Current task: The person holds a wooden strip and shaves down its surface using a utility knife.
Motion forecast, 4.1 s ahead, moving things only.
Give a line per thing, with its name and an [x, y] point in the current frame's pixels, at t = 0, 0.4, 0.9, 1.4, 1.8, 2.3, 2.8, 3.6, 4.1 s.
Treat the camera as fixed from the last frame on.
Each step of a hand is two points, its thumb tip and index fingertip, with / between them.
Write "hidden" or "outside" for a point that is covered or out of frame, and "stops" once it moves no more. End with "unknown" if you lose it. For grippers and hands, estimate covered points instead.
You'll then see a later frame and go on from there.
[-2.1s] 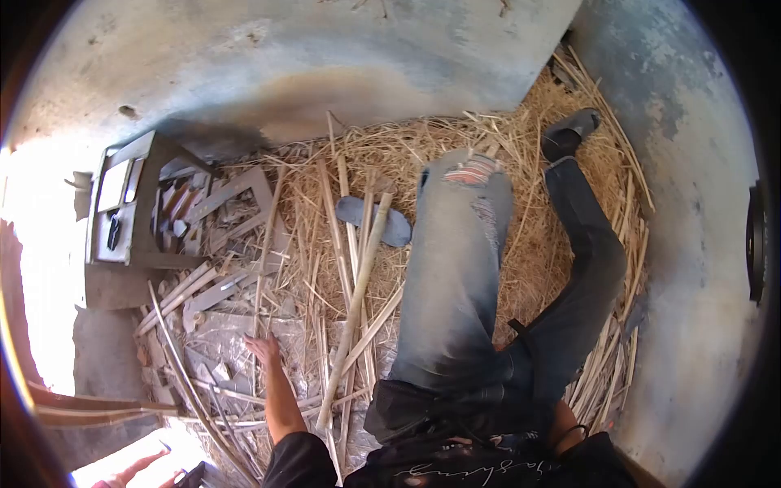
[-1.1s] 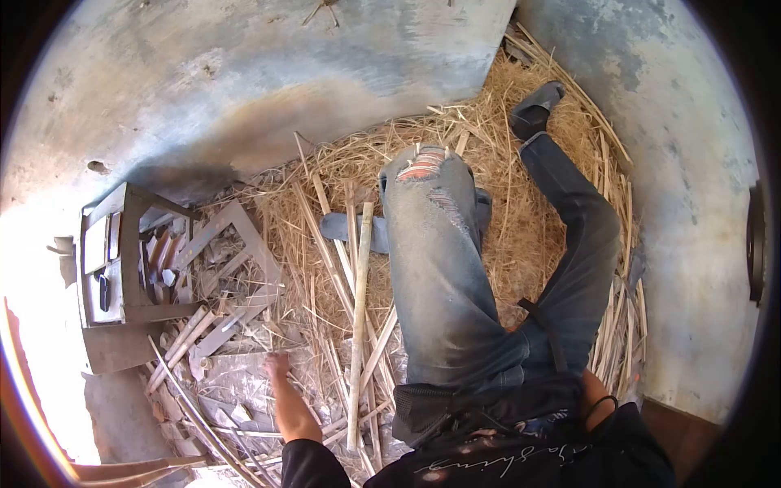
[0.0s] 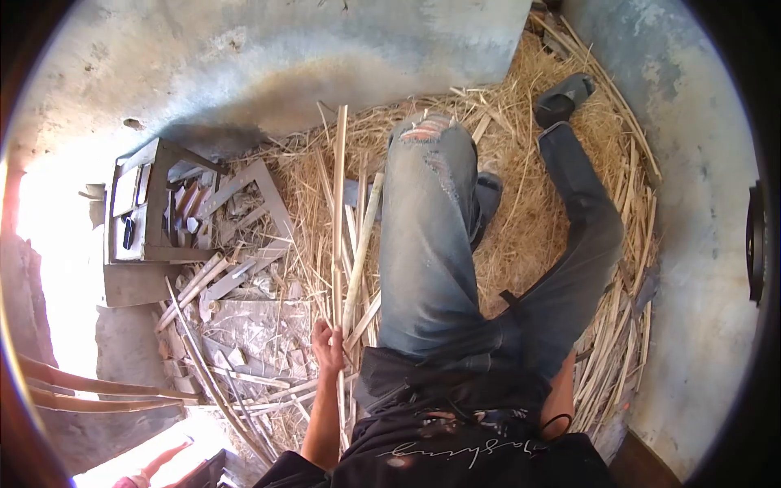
long flat bamboo strip: [338, 250] [314, 270] [334, 197] [420, 122] [606, 197] [599, 179] [611, 180] [611, 225] [604, 228]
pink-handled knife: hidden [642, 270] [677, 262] [723, 311] [652, 227] [612, 214] [628, 218] [628, 233] [615, 244]
left hand: [336, 326]/[339, 339] [305, 348]/[310, 358] [319, 312]/[328, 289] [355, 304]/[362, 310] [471, 286]/[462, 286] [528, 277]/[535, 235] [522, 266]/[531, 241] [527, 287]/[525, 273] [516, 294]/[513, 281]
right hand: [587, 313]/[589, 316] [646, 266]/[644, 264] [682, 272]/[661, 272] [715, 310]/[709, 307] [657, 246]/[663, 244] [621, 233]/[625, 221] [627, 234]/[630, 220] [620, 239]/[620, 262] [632, 236]/[631, 262]

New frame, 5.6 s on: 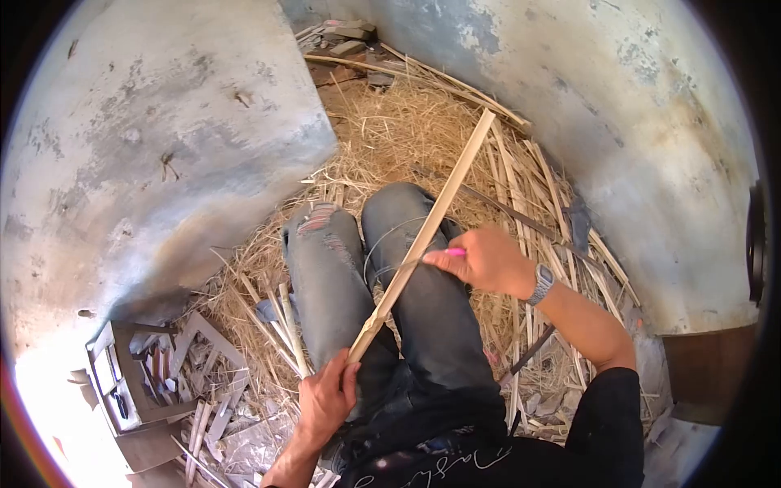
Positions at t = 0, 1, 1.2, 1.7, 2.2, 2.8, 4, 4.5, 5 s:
long flat bamboo strip: [417, 250] [411, 264] [409, 267] [409, 269] [423, 284] [413, 289] [400, 299] [394, 302] [403, 292]
pink-handled knife: [444, 254] [463, 218] [470, 215] [492, 197] [481, 236] [462, 255] [421, 304] [491, 178] [507, 159]
left hand: [355, 365]/[349, 353] [342, 377]/[335, 365] [335, 385]/[329, 375] [350, 388]/[351, 386] [394, 356]/[401, 359] [381, 370]/[380, 367] [342, 400]/[358, 406] [336, 398]/[348, 406] [354, 392]/[359, 393]
right hand: [433, 258]/[469, 266] [460, 225]/[484, 232] [473, 211]/[485, 222] [491, 203]/[503, 217] [460, 259]/[486, 270] [448, 275]/[475, 277] [426, 294]/[461, 288] [462, 200]/[486, 222] [510, 169]/[520, 191]

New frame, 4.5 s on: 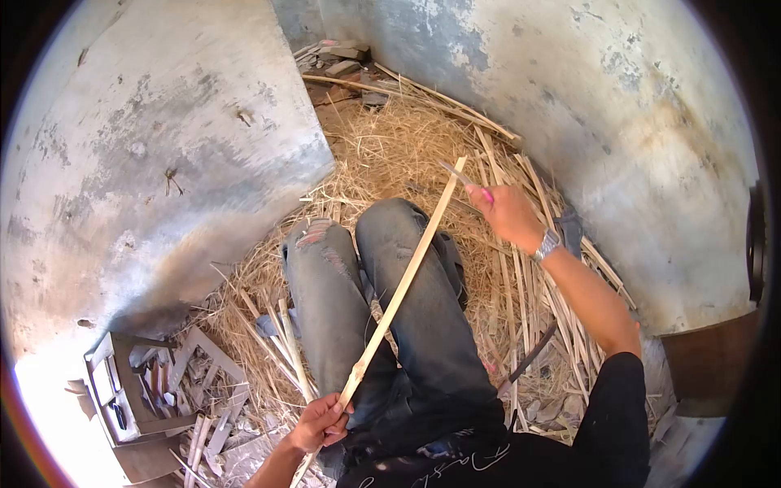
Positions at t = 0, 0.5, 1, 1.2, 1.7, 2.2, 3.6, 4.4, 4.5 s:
long flat bamboo strip: [392, 310] [400, 299] [417, 293] [413, 294] [411, 296] [407, 299] [410, 298] [414, 303] [412, 305]
pink-handled knife: [480, 190] [495, 172] [477, 207] [449, 237] [440, 272] [437, 284] [511, 278] [433, 309] [438, 298]
left hand: [337, 402]/[350, 411] [355, 396]/[360, 398] [386, 362]/[384, 342] [385, 362]/[382, 341] [387, 362]/[382, 341] [384, 354]/[387, 338] stops
right hand: [453, 211]/[476, 231] [497, 181]/[508, 202] [477, 206]/[481, 226] [457, 227]/[463, 245] [443, 268]/[448, 276] [439, 276]/[444, 290] [484, 275]/[485, 279] [425, 316]/[448, 313] [427, 304]/[451, 301]

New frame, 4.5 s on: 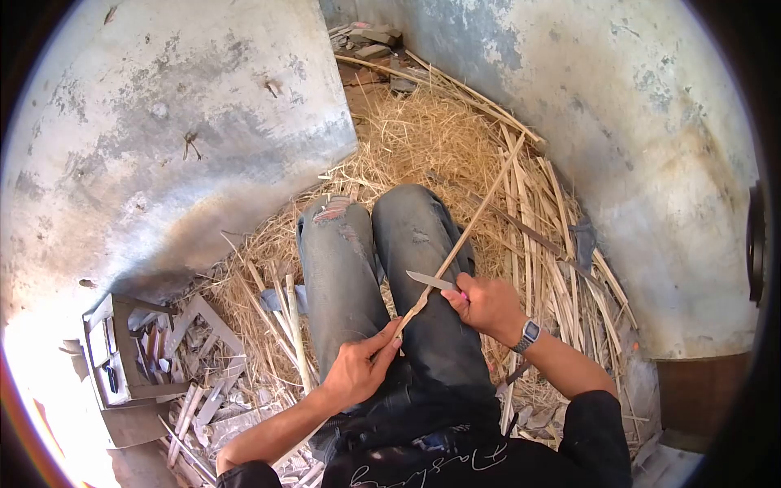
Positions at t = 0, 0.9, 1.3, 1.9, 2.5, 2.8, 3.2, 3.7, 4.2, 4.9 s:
long flat bamboo strip: [427, 293] [428, 291] [423, 291] [420, 303] [427, 298] [434, 291] [424, 303] [418, 304] [414, 310] [413, 312]
pink-handled knife: [453, 289] [447, 289] [495, 212] [482, 239] [475, 274] [458, 296] [491, 230] [441, 311] [492, 218] [472, 247]
left hand: [396, 344]/[397, 320] [389, 350]/[389, 326] [357, 376]/[361, 354] [350, 383]/[356, 368] [389, 361]/[405, 365] [401, 349]/[415, 358] [384, 361]/[398, 372] [374, 366]/[378, 383] [369, 371]/[373, 389] [356, 382]/[360, 402]
right hand: [442, 294]/[465, 294] [447, 286]/[469, 282] [502, 221]/[511, 228] [494, 240]/[507, 249] [470, 276]/[487, 290] [450, 297]/[474, 300] [479, 246]/[494, 254] [464, 261]/[485, 269] [475, 235]/[492, 249] [470, 257]/[485, 261]

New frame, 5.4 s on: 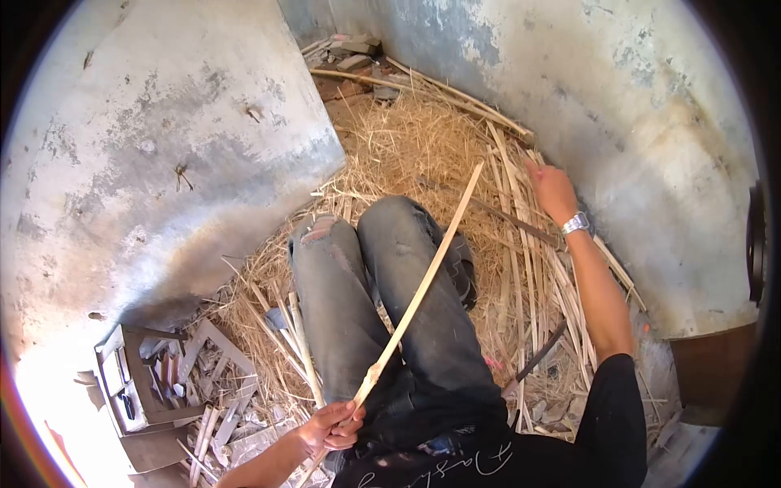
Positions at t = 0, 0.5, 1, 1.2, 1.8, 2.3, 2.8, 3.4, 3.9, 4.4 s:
long flat bamboo strip: [405, 321] [407, 326] [405, 330] [406, 328] [406, 330] [404, 328] [401, 332] [405, 317] [410, 304] [411, 299]
pink-handled knife: [530, 165] [493, 174] [489, 177] [472, 218] [469, 230] [474, 211] [468, 184] [472, 198] [451, 216] [426, 284]
left hand: [350, 402]/[353, 418] [352, 401]/[363, 417] [358, 399]/[369, 411] [360, 399]/[371, 411] [361, 396]/[367, 408] [360, 398]/[365, 408] [360, 397]/[365, 407] [371, 377]/[376, 387] [389, 352]/[393, 365] [395, 339]/[402, 354]
right hand: [522, 167]/[531, 184] [491, 178]/[486, 155] [487, 189]/[476, 171] [479, 213]/[468, 195] [476, 225]/[465, 208] [477, 206]/[470, 187] [472, 183]/[465, 163] [470, 212]/[461, 194] [457, 220]/[447, 204] [441, 276]/[425, 262]

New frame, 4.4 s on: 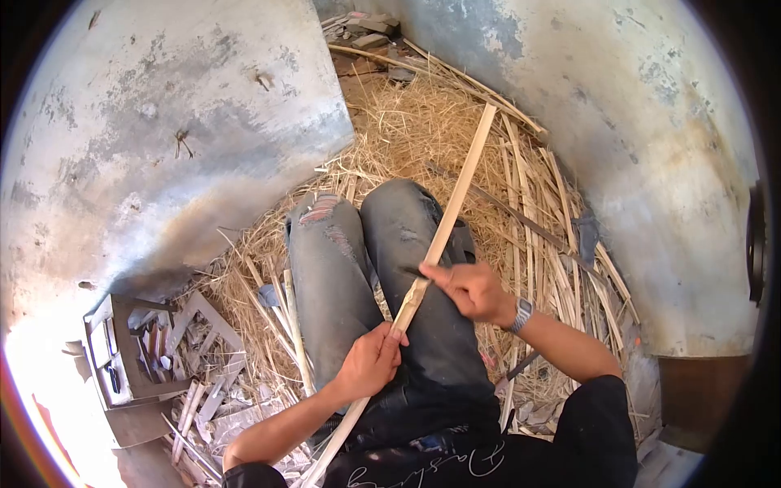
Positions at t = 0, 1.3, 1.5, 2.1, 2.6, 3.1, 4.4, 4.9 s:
long flat bamboo strip: [417, 290] [415, 287] [414, 289] [417, 287] [414, 291] [414, 294] [391, 316] [395, 314]
pink-handled knife: [434, 276] [454, 260] [478, 239] [447, 280] [600, 218] [444, 300] [501, 200] [532, 202]
left hand: [397, 331]/[403, 347] [385, 328]/[388, 350] [386, 329]/[392, 351] [390, 329]/[403, 350] [388, 327]/[398, 353] [388, 329]/[398, 356] [330, 390]/[333, 413] [332, 390]/[335, 411]
right hand: [450, 269]/[435, 252] [451, 262]/[441, 239] [478, 247]/[471, 247] [427, 285]/[427, 276] [594, 211]/[600, 213] [439, 297]/[458, 301] [486, 207]/[495, 218] [541, 185]/[513, 187]

